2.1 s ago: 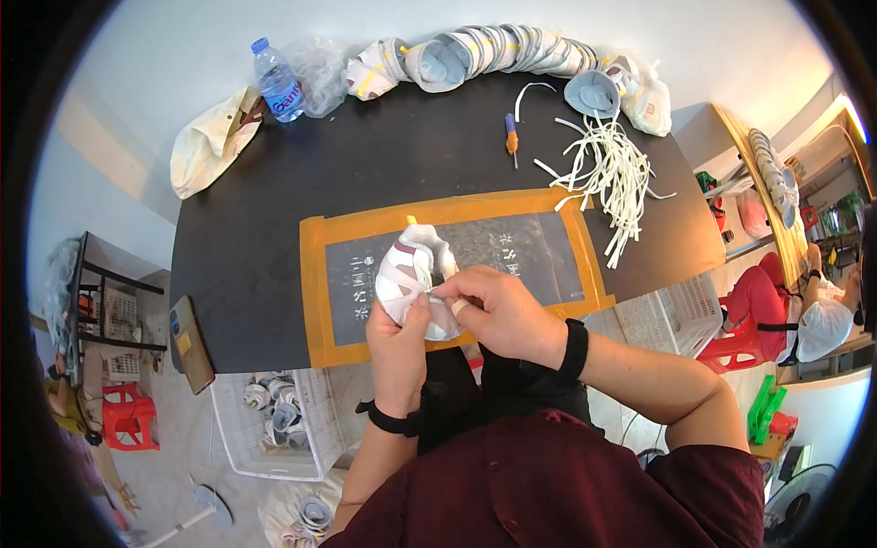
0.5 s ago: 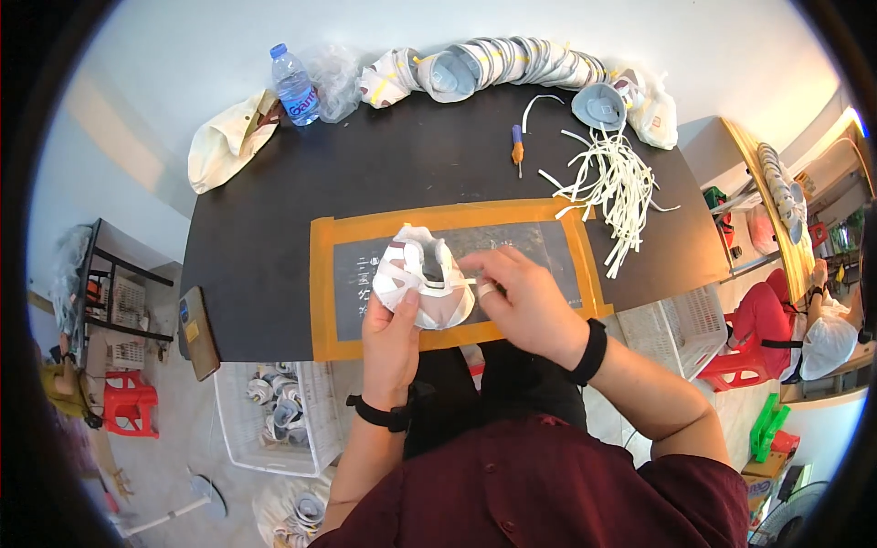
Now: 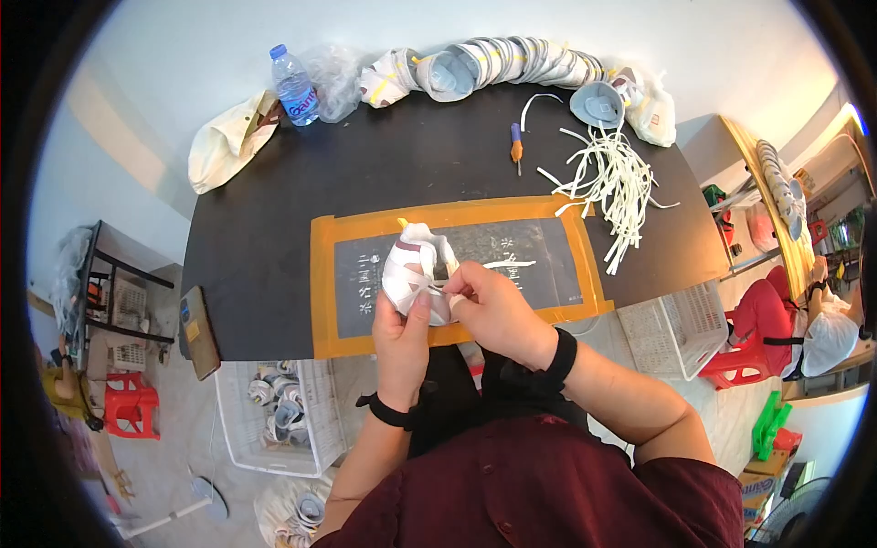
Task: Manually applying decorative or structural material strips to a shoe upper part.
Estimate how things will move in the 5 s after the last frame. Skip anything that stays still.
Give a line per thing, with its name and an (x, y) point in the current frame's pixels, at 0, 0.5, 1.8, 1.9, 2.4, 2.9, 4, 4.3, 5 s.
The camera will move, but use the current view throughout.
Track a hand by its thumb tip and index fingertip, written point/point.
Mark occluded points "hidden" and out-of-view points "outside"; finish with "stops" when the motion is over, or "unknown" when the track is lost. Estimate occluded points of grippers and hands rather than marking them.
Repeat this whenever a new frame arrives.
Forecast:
white and pink shoe upper: (418, 271) (422, 265) (426, 278) (426, 279) (429, 279) (429, 281) (388, 288) (409, 307) (433, 321)
white lace strip: (491, 267) (493, 263) (479, 319) (472, 322) (480, 295) (486, 291) (433, 286) (474, 297) (500, 315)
green-handled lacing hook: hidden hidden (524, 310) (508, 302) (547, 287) (552, 280) (511, 296) (499, 301) (532, 301)
left hand: (424, 294)/(414, 273) (425, 291)/(415, 268) (415, 294)/(408, 263) (416, 294)/(410, 263) (420, 295)/(413, 264) (424, 297)/(414, 263) (405, 331)/(389, 302) (432, 349)/(424, 326) (429, 345)/(414, 309)
right hand: (452, 301)/(451, 295) (454, 304)/(455, 291) (500, 326)/(473, 321) (484, 326)/(466, 319) (516, 309)/(513, 303) (526, 296)/(527, 292) (487, 320)/(467, 313) (480, 307)/(457, 290) (514, 308)/(492, 311)

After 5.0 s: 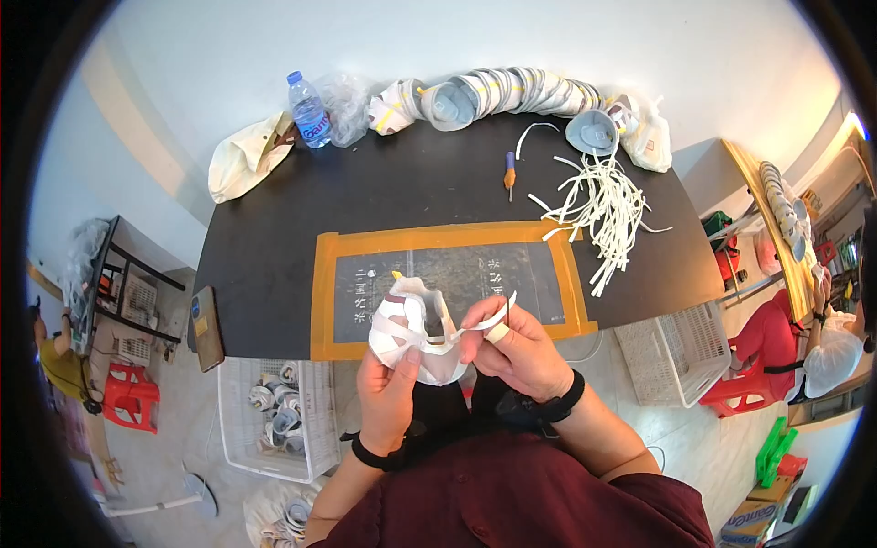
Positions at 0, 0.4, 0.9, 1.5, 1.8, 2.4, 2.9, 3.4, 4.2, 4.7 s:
white and pink shoe upper: (418, 330) (423, 333) (421, 333) (415, 317) (418, 315) (407, 303) (406, 297) (410, 291) stops
white lace strip: (477, 326) (484, 327) (450, 350) (445, 336) (443, 334) (455, 312) (449, 304) (434, 280) hidden hidden
green-handled lacing hook: (507, 315) (519, 320) (497, 354) (473, 340) (475, 336) (469, 323) (434, 321) hidden hidden hidden
left hand: (413, 352)/(402, 319) (416, 354)/(405, 320) (418, 353)/(410, 319) (418, 341)/(413, 313) (424, 342)/(417, 313) (413, 325)/(399, 300) (417, 322)/(404, 301) (418, 321)/(410, 301) (415, 317)/(412, 313) (410, 321)/(407, 316)
right hand: (491, 321)/(470, 322) (502, 323)/(484, 320) (466, 356)/(459, 347) (439, 340)/(444, 334) (441, 336)/(445, 332) (472, 328)/(470, 314) (445, 330)/(442, 326) (446, 320)/(443, 317) (426, 310)/(420, 304) (421, 323)/(420, 317)

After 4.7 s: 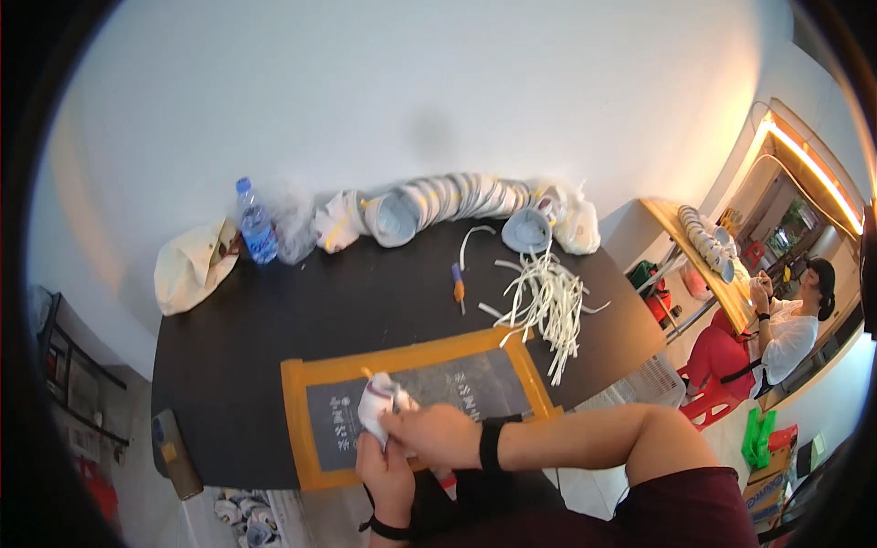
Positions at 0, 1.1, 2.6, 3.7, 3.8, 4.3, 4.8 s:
white and pink shoe upper: (384, 407) (386, 407) (381, 402) (411, 456) stops
left hand: (393, 436)/(389, 432) (393, 433)/(391, 424) (391, 433)/(387, 426) (399, 451)/(391, 433) (399, 448)/(392, 432) (397, 455)/(389, 434) (392, 461)/(383, 438)
right hand: (404, 436)/(401, 430) (407, 431)/(398, 420) (406, 424)/(407, 423) (424, 440)/(416, 436) (423, 449)/(416, 445) (426, 436)/(427, 429) (443, 439)/(435, 421)

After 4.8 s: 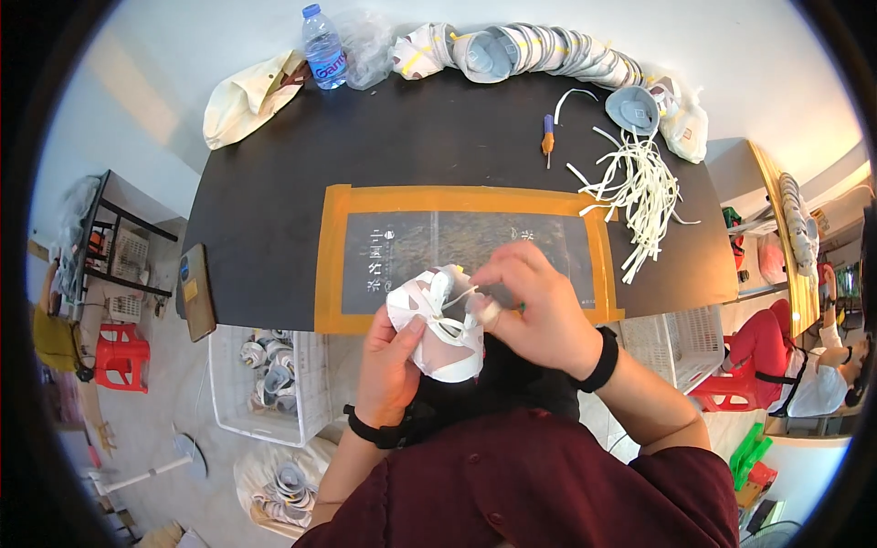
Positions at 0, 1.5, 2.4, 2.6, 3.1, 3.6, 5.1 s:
white and pink shoe upper: (437, 323) (428, 332) (442, 327) (445, 312) (443, 304) (441, 319) (433, 353)
white lace strip: (451, 326) (439, 337) (454, 331) (460, 328) (456, 332) (456, 337) (456, 357)
green-handled lacing hook: (474, 290) (477, 302) (503, 331) (500, 326) (493, 336) hidden (508, 328)
left hand: (418, 319)/(416, 290) (414, 327)/(416, 299) (427, 325)/(429, 293) (443, 330)/(441, 295) (443, 328)/(437, 299) (441, 334)/(436, 299) (412, 335)/(431, 302)
right hand: (484, 306)/(481, 280) (450, 321)/(440, 309) (472, 335)/(470, 323) (466, 330)/(476, 323) (464, 339)/(470, 328) (462, 347)/(473, 337) (481, 332)/(473, 328)

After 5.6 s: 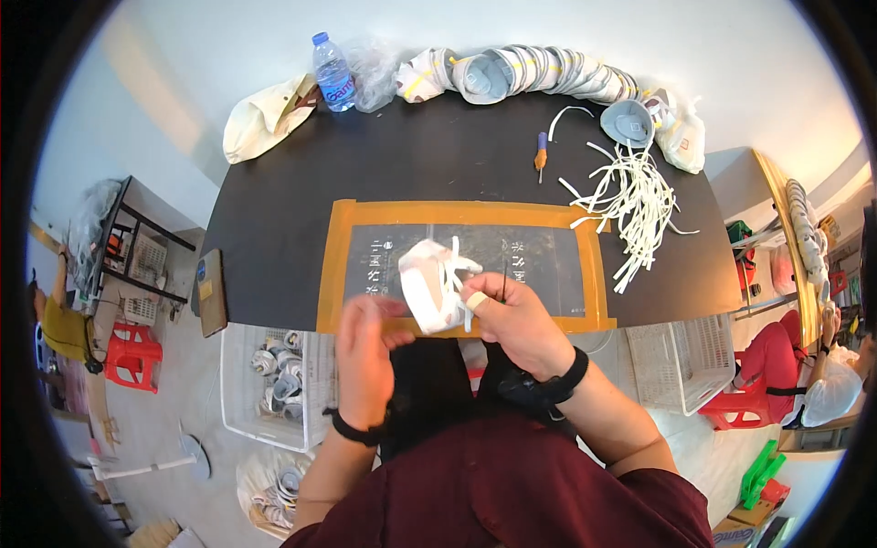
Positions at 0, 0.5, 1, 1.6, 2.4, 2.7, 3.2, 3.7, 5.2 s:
white and pink shoe upper: (434, 285) (405, 282) (402, 285) (406, 300) (406, 304) (407, 300) (412, 288) (415, 288) (425, 280)
white lace strip: (454, 281) (424, 286) (421, 287) (430, 303) (426, 305) (428, 302) (432, 297) (434, 295) hidden
green-handled lacing hook: (503, 292) (469, 296) (470, 303) (480, 306) (473, 320) (470, 320) (448, 321) (444, 317) hidden
left hand: (378, 310)/(390, 302) (407, 320)/(403, 309) (408, 326)/(409, 307) (424, 335)/(421, 314) (422, 335)/(417, 316) (422, 331)/(417, 312) (424, 317)/(420, 299) (427, 318)/(421, 299) (419, 311)/(418, 294)
right hand: (464, 296)/(457, 298) (431, 299)/(430, 294) (427, 309)/(428, 299) (448, 292)/(449, 294) (437, 313)/(443, 314) (438, 312)/(440, 314) (455, 330)/(456, 322) (464, 335)/(451, 317) (438, 325)/(435, 309)

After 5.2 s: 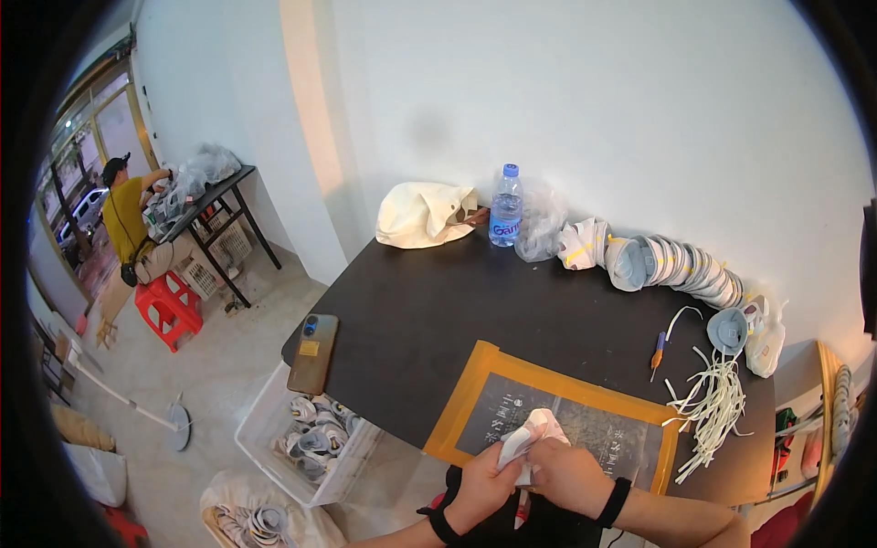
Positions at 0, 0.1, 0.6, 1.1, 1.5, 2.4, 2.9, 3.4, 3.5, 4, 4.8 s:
white and pink shoe upper: (534, 438) (533, 438) (541, 437) (541, 438) (540, 436) (538, 439) (519, 448) (513, 476) (514, 477) (515, 475) (513, 468)
white lace strip: hidden hidden hidden hidden hidden hidden (529, 441) (523, 474) (523, 476) (525, 476) (522, 460)
green-handled lacing hook: hidden hidden hidden hidden hidden hidden (580, 494) (553, 503) stops
left hand: (519, 461)/(521, 446) (519, 461)/(522, 446) (521, 460)/(524, 448) (526, 462)/(527, 452) (528, 457)/(525, 442) (521, 463)/(525, 449) (512, 457)/(521, 453) (509, 485)/(520, 479) (510, 486)/(522, 482) (517, 484)/(529, 485) (503, 468)/(515, 463)
right hand: (532, 478)/(534, 464) (529, 483)/(529, 470) (537, 468)/(534, 460) (538, 471)/(540, 462) (548, 477)/(546, 466) (536, 472)/(536, 461) (556, 493)/(563, 485) (543, 498)/(535, 480) (543, 499)/(535, 481) (543, 494)/(534, 479) (545, 504)/(546, 496)

